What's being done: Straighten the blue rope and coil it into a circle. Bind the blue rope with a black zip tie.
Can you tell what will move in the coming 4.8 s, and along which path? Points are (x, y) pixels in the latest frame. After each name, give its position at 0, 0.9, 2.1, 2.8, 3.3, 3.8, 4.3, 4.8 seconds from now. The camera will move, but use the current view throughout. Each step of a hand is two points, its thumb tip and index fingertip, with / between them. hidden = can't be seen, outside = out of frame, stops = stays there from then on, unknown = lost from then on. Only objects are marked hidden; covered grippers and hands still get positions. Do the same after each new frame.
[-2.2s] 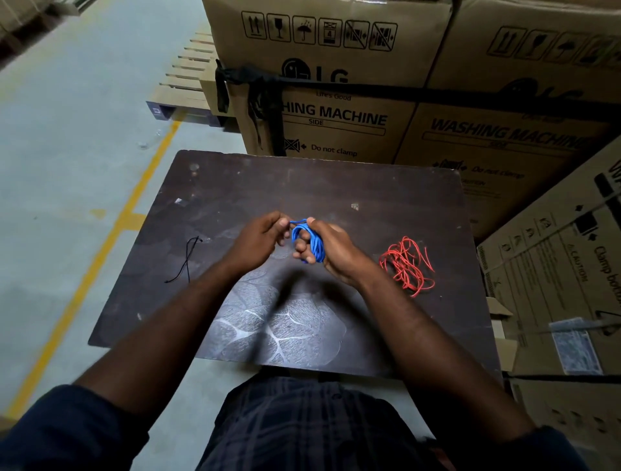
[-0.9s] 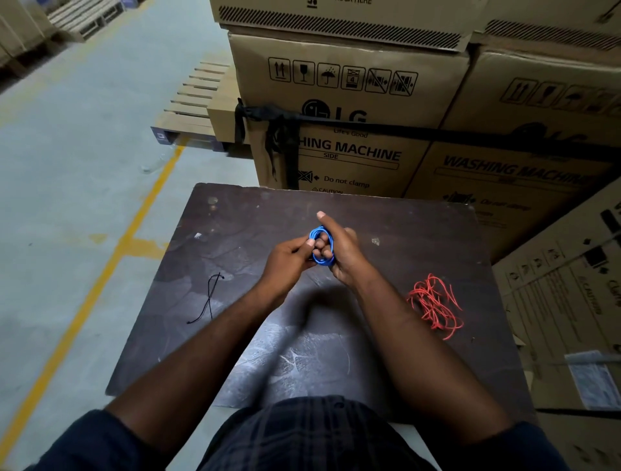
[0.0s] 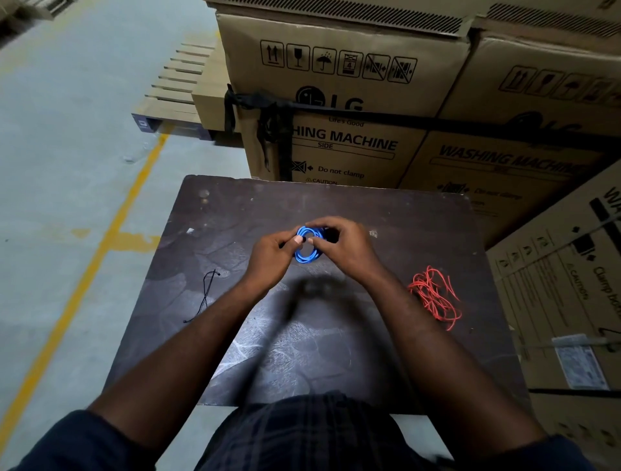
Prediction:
blue rope: (309, 245) (274, 272) (273, 292) (274, 286) (297, 276) (289, 278) (290, 273) (295, 270)
black zip tie: (204, 300) hidden (208, 295) (235, 286) (261, 290) (268, 294) (269, 273) hidden
left hand: (299, 236)/(305, 229) (265, 266)/(272, 255) (209, 313)/(203, 305) (225, 292)/(222, 293) (247, 300)/(247, 295) (258, 292)/(260, 292) (259, 286)/(263, 286) (262, 294)/(270, 295)
right hand: (311, 239)/(308, 224) (277, 262)/(273, 255) (277, 281)/(273, 277) (279, 273)/(277, 269) (303, 264)/(303, 259) (293, 265)/(293, 260) (296, 260)/(296, 255) (304, 256)/(303, 253)

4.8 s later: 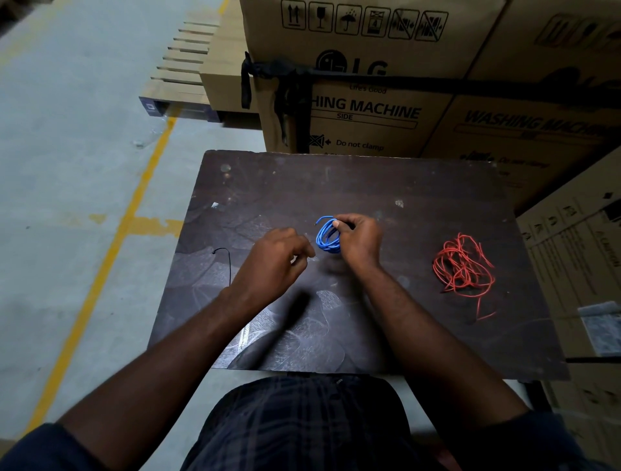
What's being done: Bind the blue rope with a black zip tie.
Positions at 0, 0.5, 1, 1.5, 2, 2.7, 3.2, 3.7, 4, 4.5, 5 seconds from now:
blue rope: (328, 236) (326, 235) (327, 235) (313, 244) (309, 242) (306, 245) (316, 244) (330, 234) (335, 238) (332, 256) (325, 268)
black zip tie: hidden hidden hidden hidden (296, 223) (306, 222) (312, 220) (310, 231) (314, 224) (332, 222) (317, 237)
left hand: (302, 256)/(311, 256) (307, 258)/(318, 257) (312, 255)/(318, 254) (313, 230)/(309, 215) (308, 235)/(298, 220) (298, 221)/(293, 220) (294, 211)/(303, 222) (293, 228)/(301, 237) (294, 213)/(295, 201) (319, 227)/(324, 219) (312, 236)/(318, 232)
right hand: (337, 221)/(335, 219) (333, 221)/(332, 217) (334, 222)/(332, 219) (314, 229)/(312, 222) (314, 231)/(311, 219) (307, 233)/(303, 216) (313, 229)/(313, 220) (336, 218)/(334, 212) (340, 220)/(338, 216) (330, 234)/(328, 230) (319, 247)/(316, 248)

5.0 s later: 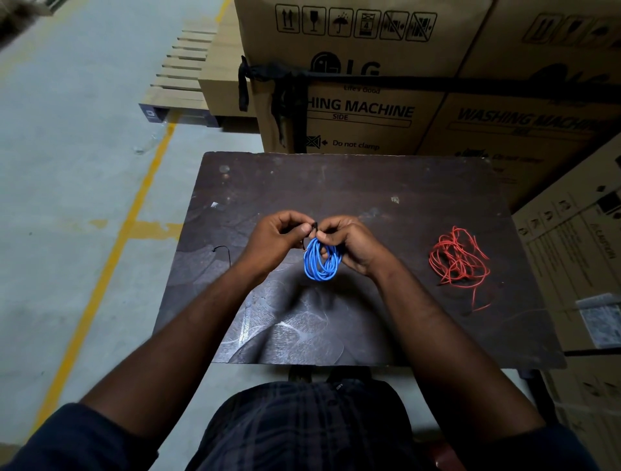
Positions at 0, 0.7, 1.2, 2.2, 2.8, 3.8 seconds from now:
blue rope: (321, 259) (335, 266) (332, 259) (337, 253) (340, 254) (335, 249)
left hand: (308, 228)/(313, 224) (309, 231)/(313, 225) (308, 225)/(313, 217) (313, 217)/(320, 208) (310, 226)/(314, 219) (310, 229)/(303, 216)
right hand: (315, 240)/(312, 240) (318, 231)/(319, 234) (315, 222)/(316, 225) (317, 215)/(317, 224) (316, 225)/(315, 230) (313, 220)/(317, 225)

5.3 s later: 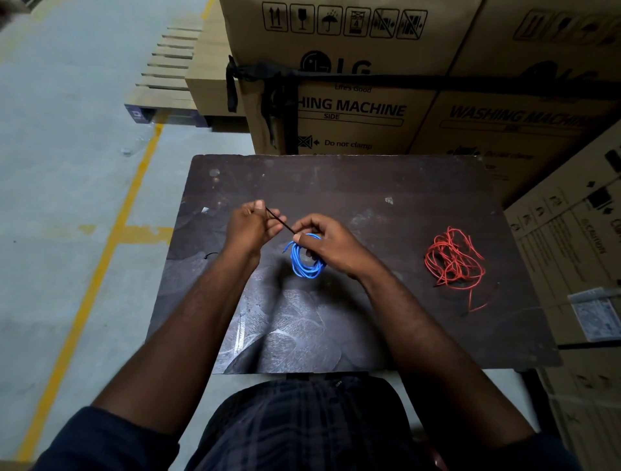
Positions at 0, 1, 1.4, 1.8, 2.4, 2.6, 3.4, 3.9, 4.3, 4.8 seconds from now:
blue rope: (307, 257) (330, 231) (338, 224) (359, 215) (369, 200) (369, 201) (381, 201) (380, 194) (384, 192) (380, 201)
black zip tie: (281, 221) (307, 198) (304, 186) (324, 177) (332, 175) (339, 167) (342, 168) (346, 170) (344, 169) (349, 168)
left hand: (260, 200)/(270, 207) (311, 213)/(323, 209) (326, 201)/(327, 203) (346, 186)/(346, 195) (352, 180)/(347, 183) (348, 180)/(350, 182) (372, 178)/(361, 182) (367, 181)/(357, 177) (358, 167)/(360, 177) (335, 162)/(337, 162)
right hand: (295, 238)/(294, 230) (315, 218)/(320, 213) (330, 205)/(331, 199) (354, 189)/(347, 191) (367, 178)/(359, 178) (365, 179)/(358, 178) (372, 179)/(360, 175) (371, 173)/(361, 173) (367, 180)/(373, 171) (359, 184)/(357, 178)

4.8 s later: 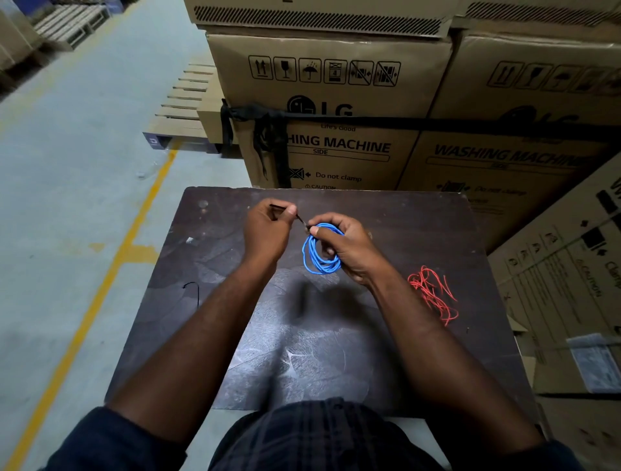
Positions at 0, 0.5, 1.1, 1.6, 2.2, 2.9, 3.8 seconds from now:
blue rope: (323, 250) (321, 249) (323, 259) (301, 269) (256, 292) (224, 285) (228, 283)
black zip tie: (298, 217) (302, 211) (307, 222) (274, 239) (240, 262) (218, 256) (224, 254)
left hand: (292, 207)/(293, 208) (295, 200)/(298, 201) (302, 214)/(306, 215) (269, 232)/(270, 234) (250, 290)/(245, 286) (213, 284)/(214, 287) (293, 277)/(294, 265)
right hand: (311, 230)/(309, 224) (309, 229)/(310, 225) (313, 240)/(312, 237) (291, 263)/(296, 252) (254, 286)/(260, 282) (227, 280)/(234, 280) (322, 263)/(326, 270)

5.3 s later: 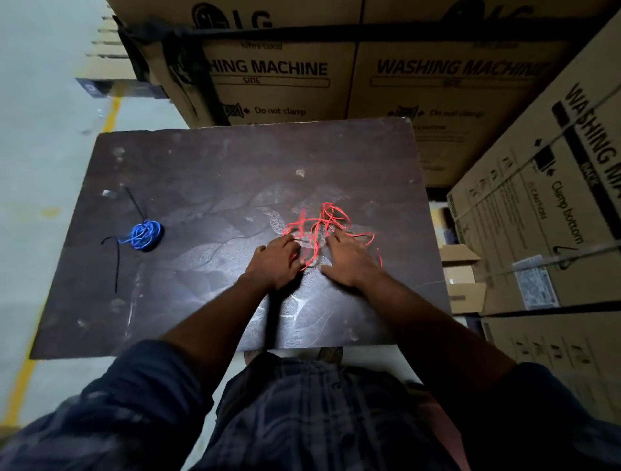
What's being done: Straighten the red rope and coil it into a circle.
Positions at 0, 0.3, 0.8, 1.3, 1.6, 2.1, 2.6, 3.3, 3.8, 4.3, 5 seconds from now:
red rope: (323, 228) (309, 226) (308, 220) (293, 232) (305, 226) (289, 228) (293, 240) (290, 244) (272, 244) (264, 238) (265, 235)
left hand: (302, 260)/(300, 247) (265, 256)/(252, 245) (299, 261)/(306, 247) (255, 264)/(251, 261) (260, 244)/(255, 245) (306, 250)/(308, 239) (251, 239)/(255, 252) (267, 248)/(268, 226) (220, 255)/(212, 248) (211, 225)/(205, 214) (273, 240)/(278, 226)
right hand: (321, 265)/(327, 245) (349, 263)/(346, 243) (323, 250)/(323, 249) (335, 260)/(351, 261) (329, 255)/(345, 254) (311, 242)/(309, 241) (351, 236)/(352, 242) (307, 260)/(306, 232) (336, 252)/(338, 246) (333, 231)/(338, 231) (291, 211)/(283, 227)

